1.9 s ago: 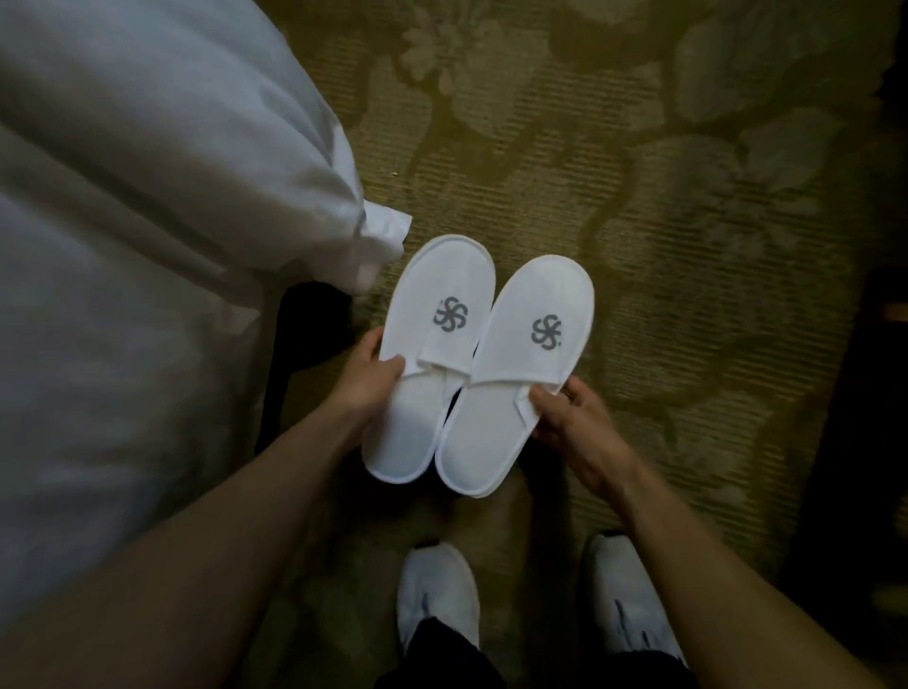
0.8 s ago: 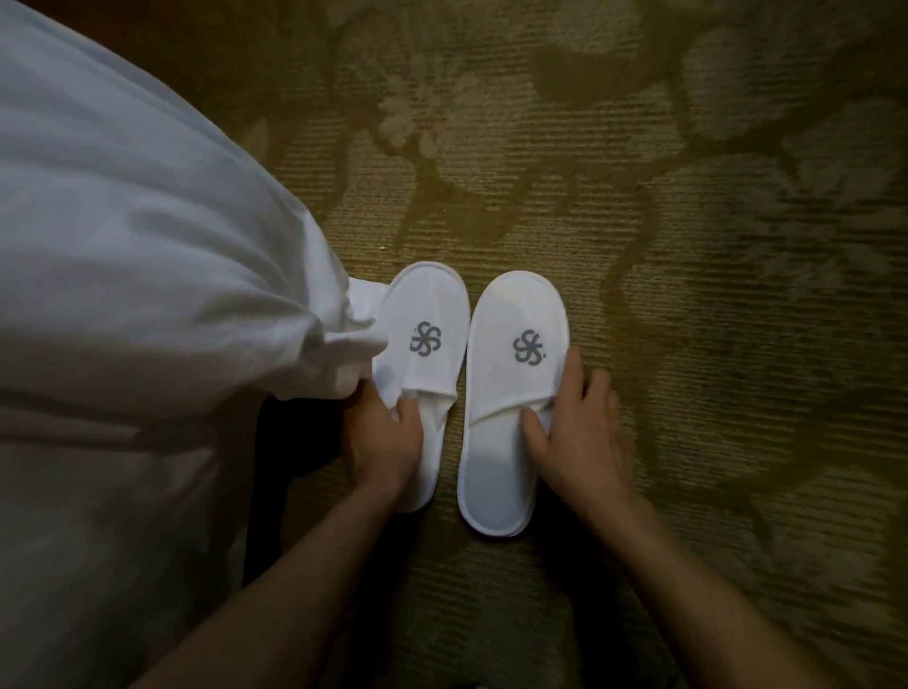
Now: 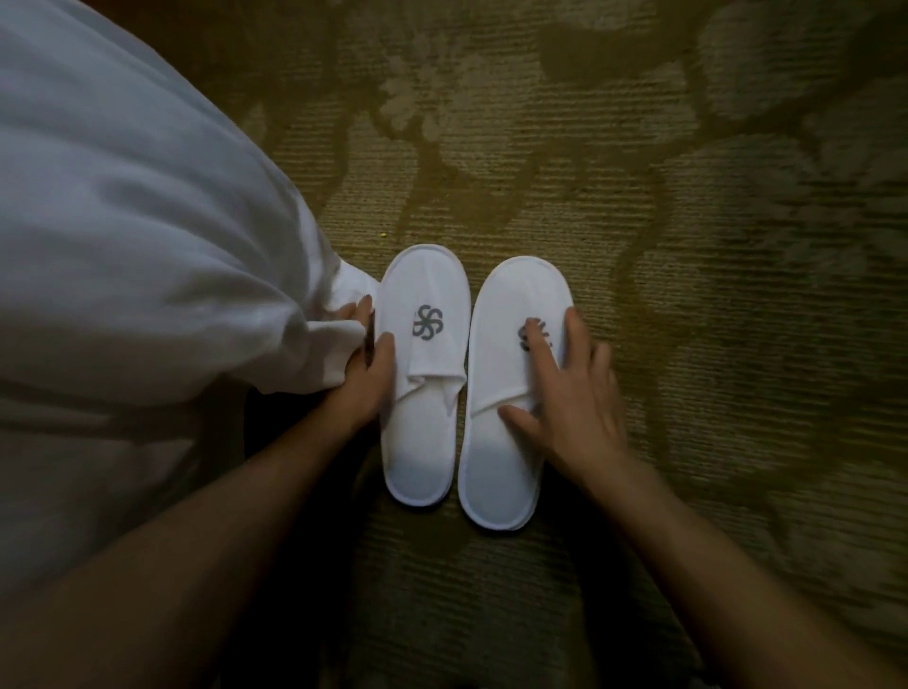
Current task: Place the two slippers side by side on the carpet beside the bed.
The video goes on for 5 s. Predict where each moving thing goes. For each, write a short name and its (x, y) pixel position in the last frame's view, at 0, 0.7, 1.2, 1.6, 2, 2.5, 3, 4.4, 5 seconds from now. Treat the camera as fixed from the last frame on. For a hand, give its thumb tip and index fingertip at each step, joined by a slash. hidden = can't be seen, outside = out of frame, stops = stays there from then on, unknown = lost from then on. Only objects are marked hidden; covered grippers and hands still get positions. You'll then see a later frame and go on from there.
white slipper with flower logo: (423, 374) (422, 373) (397, 372) (396, 371) (388, 373) (386, 372) (387, 372) (382, 370) (168, 512)
white slipper with flower logo: (512, 392) (508, 392) (484, 391) (483, 392) (473, 395) (472, 395) (473, 396) (467, 390) (446, 398)
left hand: (382, 332)/(358, 295) (461, 400)/(419, 324) (436, 394)/(395, 324) (434, 392)/(392, 322) (423, 392)/(377, 327) (422, 391)/(377, 326) (425, 407)/(388, 355) (403, 453)/(393, 404) (337, 454)/(327, 368)
right hand: (502, 405)/(530, 318) (501, 398)/(535, 315) (479, 399)/(506, 317) (477, 402)/(503, 320) (468, 405)/(491, 325) (463, 394)/(498, 317) (464, 392)/(514, 323) (472, 405)/(532, 355) (378, 401)/(432, 350)

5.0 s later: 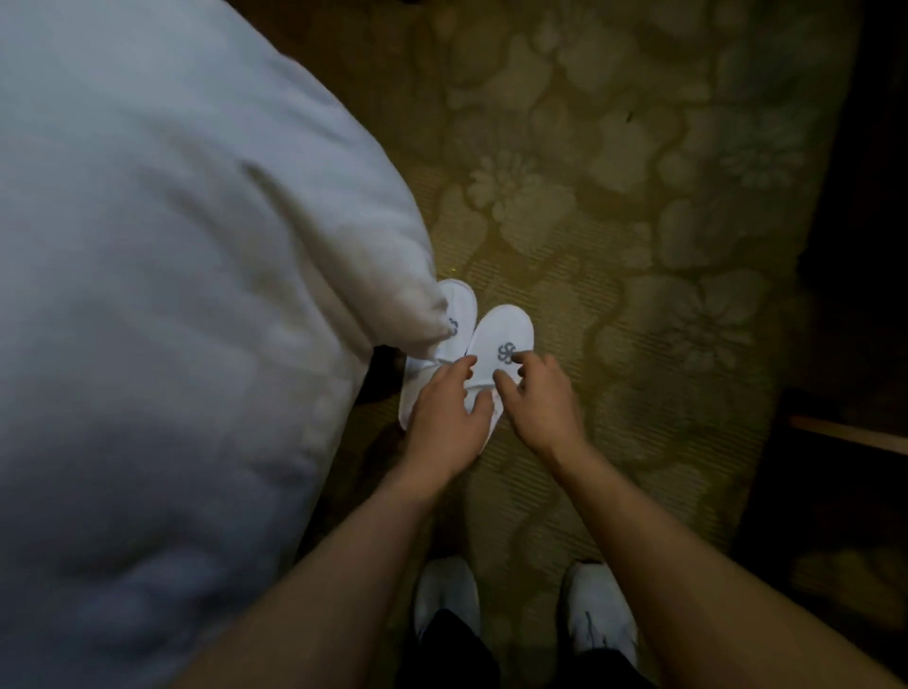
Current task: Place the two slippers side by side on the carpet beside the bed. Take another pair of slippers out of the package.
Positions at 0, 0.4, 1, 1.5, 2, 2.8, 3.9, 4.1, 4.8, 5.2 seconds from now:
left hand: (485, 383)/(474, 350) (276, 218)/(282, 181) unknown
right hand: (497, 368)/(512, 353) (397, 170)/(421, 160) unknown

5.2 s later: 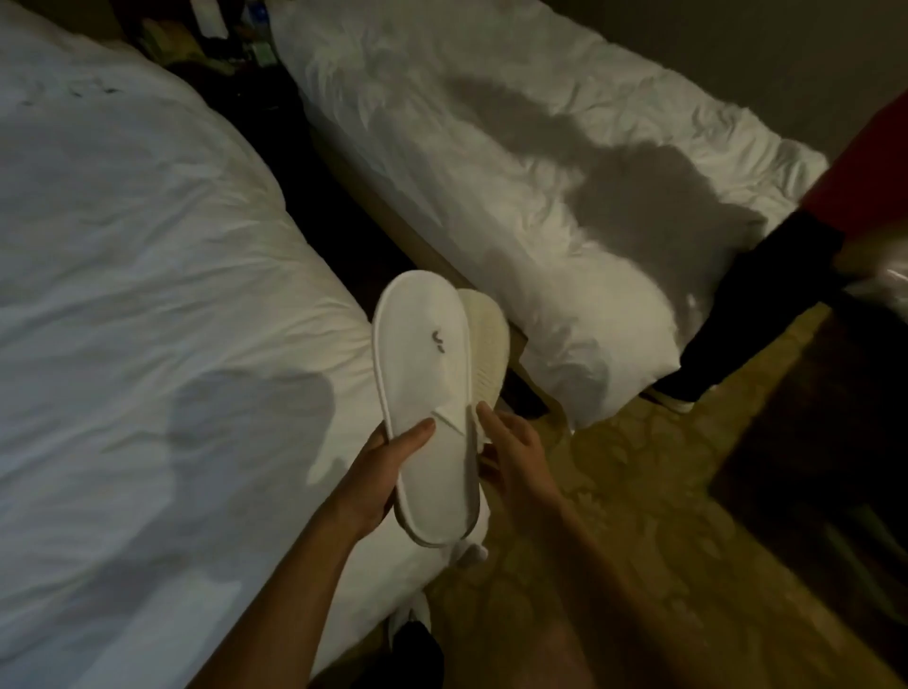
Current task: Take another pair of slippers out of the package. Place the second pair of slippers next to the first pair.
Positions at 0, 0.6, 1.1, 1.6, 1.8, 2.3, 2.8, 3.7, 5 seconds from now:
white slipper with creased logo: (428, 403) (442, 372) (475, 390) (480, 367) (486, 375) (529, 379) (553, 434) (496, 452) (434, 449)
white slipper with creased logo: (485, 369) (478, 391) (503, 415) (526, 383) (523, 400) (544, 419) (542, 471) (474, 476) (422, 465)
left hand: (435, 424)/(432, 408) (441, 400)/(448, 385) (476, 424)/(478, 398) (480, 391)/(482, 375) (481, 398)/(488, 384) (524, 394)/(514, 382) (529, 431)/(516, 423) (469, 426)/(463, 419) (418, 439)/(410, 414)
right hand: (476, 407)/(477, 415) (470, 363)/(470, 384) (497, 391)/(541, 339) (502, 370)/(543, 305) (519, 348)/(550, 298) (582, 372)/(574, 366) (588, 462)/(587, 458) (509, 487)/(511, 486) (446, 479)/(462, 488)

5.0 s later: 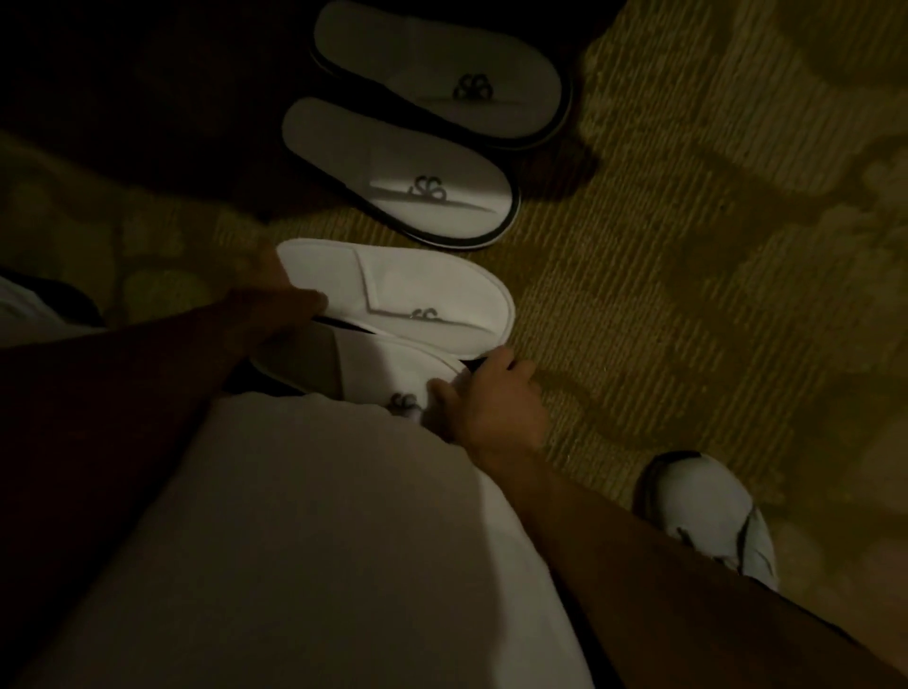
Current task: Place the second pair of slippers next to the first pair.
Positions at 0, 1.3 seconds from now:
white slipper with creased logo: (369, 367) (390, 379)
left hand: (331, 303)/(279, 254) (396, 331)/(309, 295)
right hand: (439, 376)/(496, 360) (497, 313)/(495, 295)

